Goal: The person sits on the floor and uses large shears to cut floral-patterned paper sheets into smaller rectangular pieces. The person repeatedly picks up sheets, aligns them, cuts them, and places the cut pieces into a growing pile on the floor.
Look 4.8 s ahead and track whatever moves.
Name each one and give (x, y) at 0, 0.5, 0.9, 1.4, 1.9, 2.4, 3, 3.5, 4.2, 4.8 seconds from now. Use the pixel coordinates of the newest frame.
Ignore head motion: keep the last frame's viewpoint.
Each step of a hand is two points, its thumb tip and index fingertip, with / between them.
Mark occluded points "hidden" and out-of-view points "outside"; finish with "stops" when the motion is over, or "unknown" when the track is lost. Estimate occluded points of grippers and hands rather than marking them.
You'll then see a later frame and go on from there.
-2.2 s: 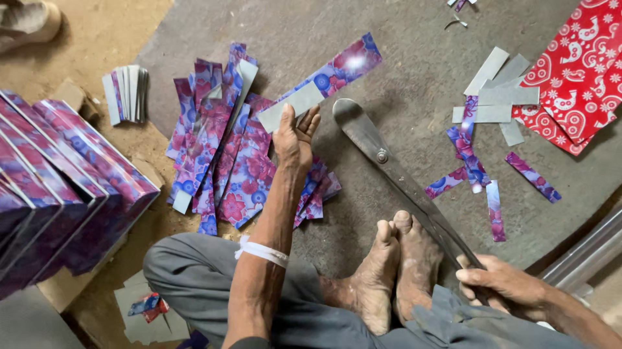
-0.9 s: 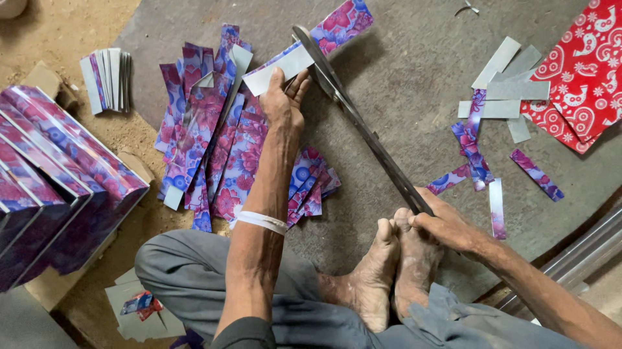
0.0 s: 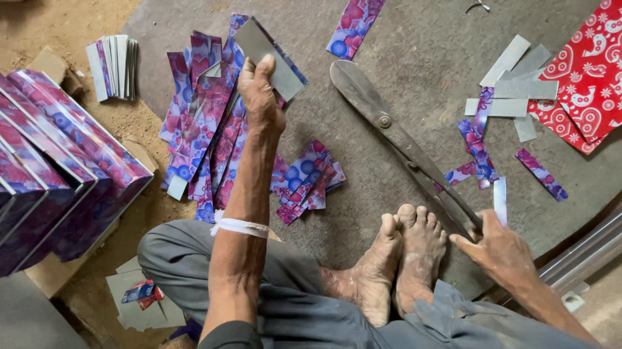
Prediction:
large metal shears: (400, 143) (394, 159) (385, 151) (385, 150) (388, 149) (383, 147) (381, 149) (380, 156) stops
grey rectangular template card: (269, 60) (298, 55) (310, 63) (314, 61) (325, 75) (327, 77) (334, 95) (302, 166) (290, 184) (309, 186)
purple floral paper strip: (355, 26) (355, 26) (355, 26) (355, 26) (355, 26) (355, 26) (355, 26) (355, 26) (360, 41) (389, 144)
left hand: (269, 61)/(266, 53) (297, 58)/(273, 34) (310, 64)/(286, 43) (313, 64)/(289, 42) (321, 75)/(297, 53) (326, 80)/(301, 58) (329, 93)/(309, 76) (312, 175)/(288, 149) (295, 194)/(285, 185) (302, 187)/(306, 181)
right hand: (452, 241)/(473, 230) (452, 272)/(437, 248) (442, 270)/(429, 225) (432, 250)/(426, 236) (432, 249)/(426, 224) (424, 245)/(422, 230) (422, 242)/(429, 230) (426, 178)/(446, 152) (382, 28)/(389, 20) (406, 170)/(407, 153)

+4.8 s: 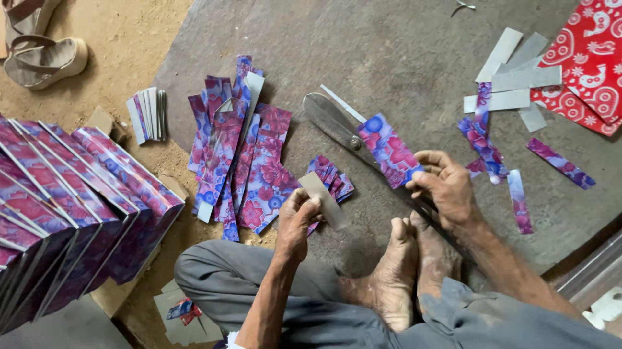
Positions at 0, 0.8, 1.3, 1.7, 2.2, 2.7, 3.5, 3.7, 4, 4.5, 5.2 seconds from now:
large metal shears: (379, 165) (379, 165) (379, 165) (382, 164) (416, 174) (392, 157) (391, 155) (388, 153) (390, 154) (388, 156) (405, 180)
grey rectangular template card: (323, 200) (371, 184) (380, 182) (295, 99) (296, 75) (310, 86) (312, 88) (329, 102) (329, 104) (339, 116) (311, 133)
purple floral paper strip: (391, 151) (384, 178) (392, 175) (305, 91) (305, 66) (313, 74) (316, 76) (330, 94) (331, 96) hidden hidden
left hand: (316, 201)/(319, 195) (363, 188)/(360, 167) (367, 187)/(352, 155) (291, 113)/(270, 84) (293, 87)/(270, 61) (308, 98)/(291, 71) (310, 100)/(294, 73) (322, 111)/(305, 85) (325, 117)/(311, 90) (334, 125)/(322, 101) (299, 133)/(314, 113)
right hand: (417, 174)/(417, 157) (393, 219)/(401, 189) (407, 226)/(422, 189) (454, 246)/(462, 220) (483, 273)/(494, 278) (476, 261)/(460, 221) (462, 247)/(466, 242) (463, 252)/(458, 224) (457, 247)/(458, 238) (455, 244)/(454, 234) (479, 273)/(473, 251)

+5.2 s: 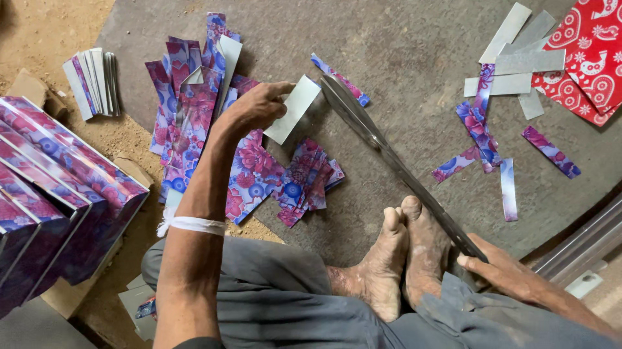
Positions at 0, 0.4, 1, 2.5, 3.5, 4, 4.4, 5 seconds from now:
large metal shears: (396, 165) (394, 156) (394, 152) (393, 189) stops
grey rectangular template card: (293, 110) (299, 104) (303, 109) (283, 193) (366, 165) (348, 166) (345, 163) (332, 159)
floral paper strip with folded corner: (189, 143) (189, 143) (189, 143) (189, 143) (185, 151) (384, 149) (388, 160) (366, 157)
narrow floral paper offcut: (340, 80) (340, 80) (340, 80) outside hidden hidden hidden hidden
left hand: (280, 110)/(296, 87) (284, 107)/(301, 85) (288, 110)/(305, 87) (295, 198)/(272, 175) (181, 158)/(164, 154) (311, 153)/(313, 144) (307, 172)/(305, 160) (297, 167)/(295, 153)
right hand: (460, 257)/(453, 234) (464, 246)/(458, 228) (460, 241)/(461, 234) outside (374, 181)/(378, 175) (379, 176)/(365, 153) (366, 164)/(353, 150) (358, 179)/(356, 155)

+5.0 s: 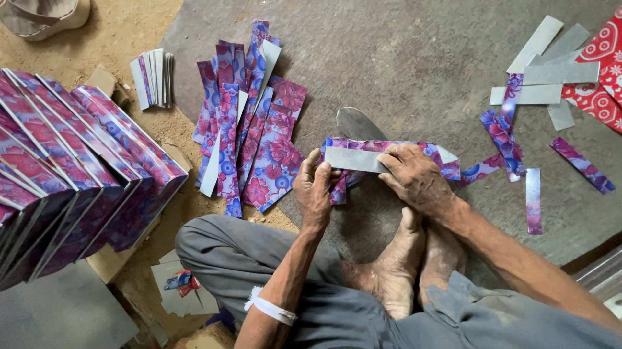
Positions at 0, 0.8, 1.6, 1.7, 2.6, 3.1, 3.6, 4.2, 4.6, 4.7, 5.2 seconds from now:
large metal shears: (389, 160) (389, 160) (418, 186) (419, 185) (408, 156) (409, 158) (399, 139) (435, 193) (414, 176) (413, 170) (409, 170)
grey rectangular template card: (358, 160) (358, 156) (312, 121) (309, 116) (324, 99) (325, 102) (326, 101) (319, 79) (329, 75) (332, 79) (333, 80)
floral paper strip with folded corner: (391, 158) (395, 156) (345, 91) (341, 85) (353, 67) (355, 69) (358, 69) (380, 57) stops
left hand: (324, 165)/(323, 153) (345, 158)/(353, 154) (309, 121)/(321, 117) (306, 116)/(319, 111) (320, 99)/(330, 96) (322, 101)/(332, 97) (326, 101)/(334, 98) (322, 82)/(320, 72) (330, 79)/(305, 59) (332, 83)/(307, 62) (335, 86)/(310, 66)
right hand: (382, 181)/(381, 156) (383, 176)/(384, 161) (480, 270)/(490, 235) (484, 277)/(492, 249) (471, 268)/(456, 227) (465, 262)/(468, 258) (452, 235)/(449, 219) (494, 295)/(499, 284) (474, 282)/(471, 255) (471, 277)/(466, 250) (467, 267)/(470, 254)

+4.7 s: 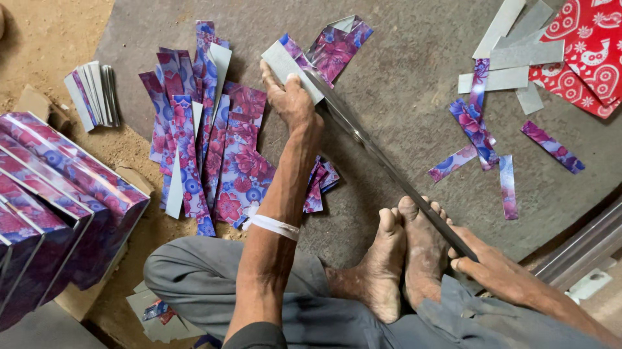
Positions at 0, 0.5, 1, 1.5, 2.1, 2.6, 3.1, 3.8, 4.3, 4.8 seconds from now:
large metal shears: (387, 163) (384, 162) (372, 152) (356, 136) (345, 127) (378, 173) (387, 175) stops
grey rectangular template card: (293, 74) (294, 75) (287, 70) (285, 69) (285, 69) (300, 174) (303, 176) (309, 185) (296, 191) (358, 166)
floral paper strip with folded corner: (339, 48) (339, 48) (339, 48) (339, 48) (339, 48) (339, 48) (339, 48) (339, 48) (355, 72) (370, 148)
narrow floral paper offcut: hidden hidden hidden hidden (298, 53) (298, 53) (297, 49) (471, 161) stops
left hand: (293, 78)/(263, 58) (296, 81)/(267, 62) (291, 76)/(260, 58) (287, 73)/(256, 56) (284, 70)/(257, 53) (296, 180)/(280, 162) (303, 193)/(293, 181) (299, 191)/(294, 186) (289, 197)/(292, 185) (349, 172)/(348, 151)
right hand: (453, 264)/(447, 237) (449, 254)/(451, 239) (433, 239)/(433, 211) (412, 224)/(422, 203) (396, 208)/(407, 206) (441, 241)/(455, 218) (309, 80)/(322, 68) (391, 94)/(399, 56) (364, 68)/(368, 59) (381, 174)/(383, 150)

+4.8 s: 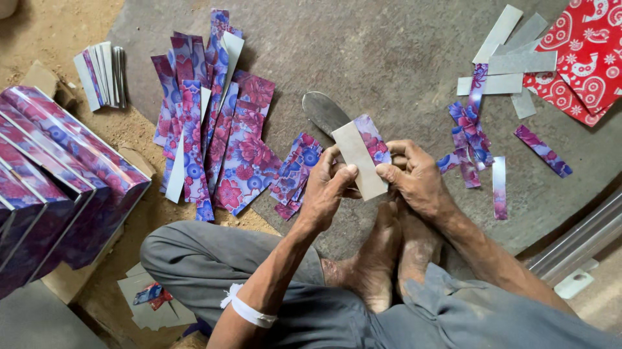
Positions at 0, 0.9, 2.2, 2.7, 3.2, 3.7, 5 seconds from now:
large metal shears: (374, 165) (386, 167) (404, 186) (405, 181) (406, 184) (404, 184) (403, 179)
grey rectangular template card: (359, 161) (328, 143) (323, 94) (324, 95) (324, 93) (325, 93) (338, 108)
floral paper strip with folded corner: (372, 143) (337, 127) (332, 77) (333, 77) (333, 75) (334, 75) (348, 88)
left hand: (350, 166)/(350, 147) (322, 152)/(301, 119) (320, 107)/(295, 76) (321, 107)/(297, 76) (321, 107)/(296, 76) (322, 106)/(298, 76) (335, 120)/(312, 90)
right hand: (380, 170)/(383, 148) (436, 240)/(447, 204) (464, 283)/(458, 254) (458, 275)/(457, 264) (455, 273)/(455, 268) (453, 271)/(457, 277) (456, 276)/(455, 275)

